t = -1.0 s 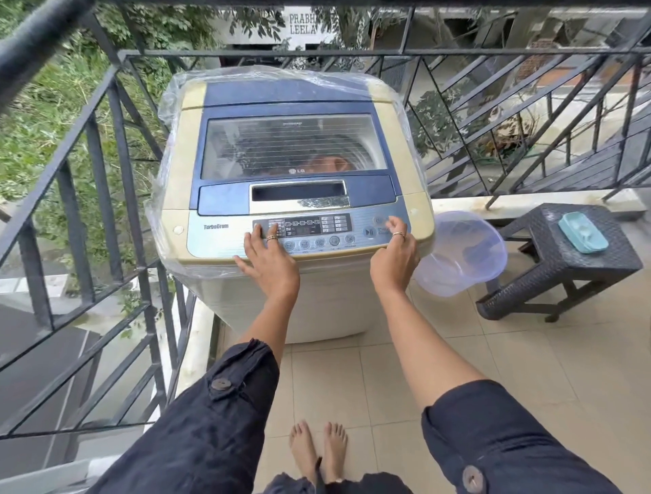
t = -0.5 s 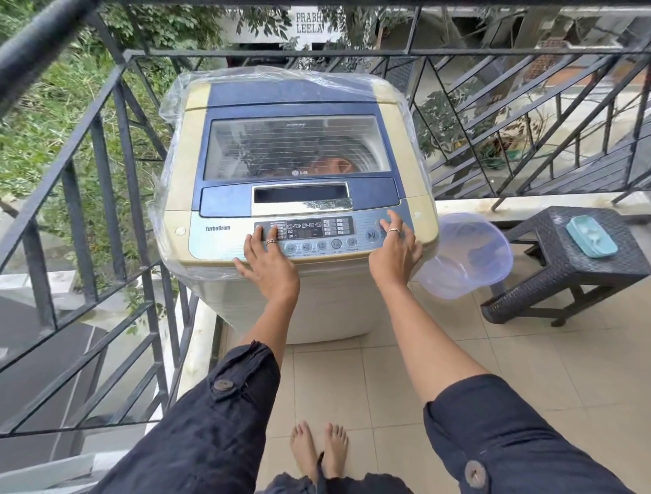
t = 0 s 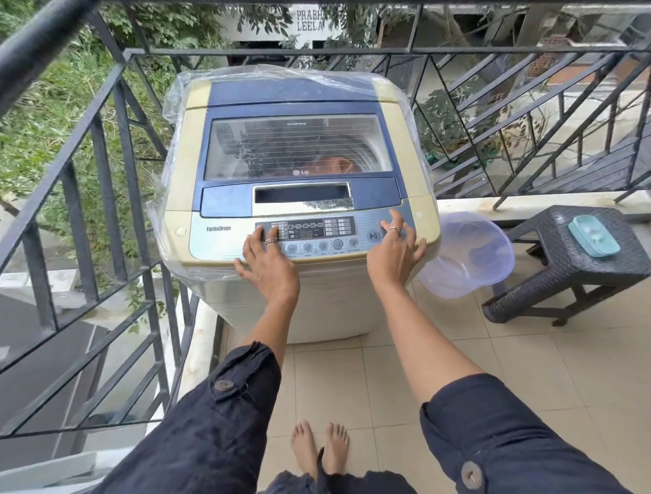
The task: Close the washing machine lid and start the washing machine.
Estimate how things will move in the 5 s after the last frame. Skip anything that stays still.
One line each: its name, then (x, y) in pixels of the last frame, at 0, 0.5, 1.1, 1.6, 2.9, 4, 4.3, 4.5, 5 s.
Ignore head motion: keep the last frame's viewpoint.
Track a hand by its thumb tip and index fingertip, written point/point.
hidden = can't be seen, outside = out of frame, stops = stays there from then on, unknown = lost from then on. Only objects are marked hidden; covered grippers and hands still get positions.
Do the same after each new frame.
left hand: (274, 253)/(275, 228) (261, 226)/(262, 219) (254, 225)/(261, 218) (256, 225)/(262, 218) (254, 223)/(259, 210) (254, 222)/(259, 211) (254, 220)/(259, 210) (254, 217)/(255, 208) (253, 186)/(243, 165)
right hand: (388, 248)/(393, 211) (383, 243)/(397, 209) (381, 242)/(391, 213) (378, 238)/(384, 217) (387, 217)/(391, 207) (387, 217)/(391, 208) (386, 218)/(391, 209) (384, 215)/(387, 207) (361, 186)/(367, 171)

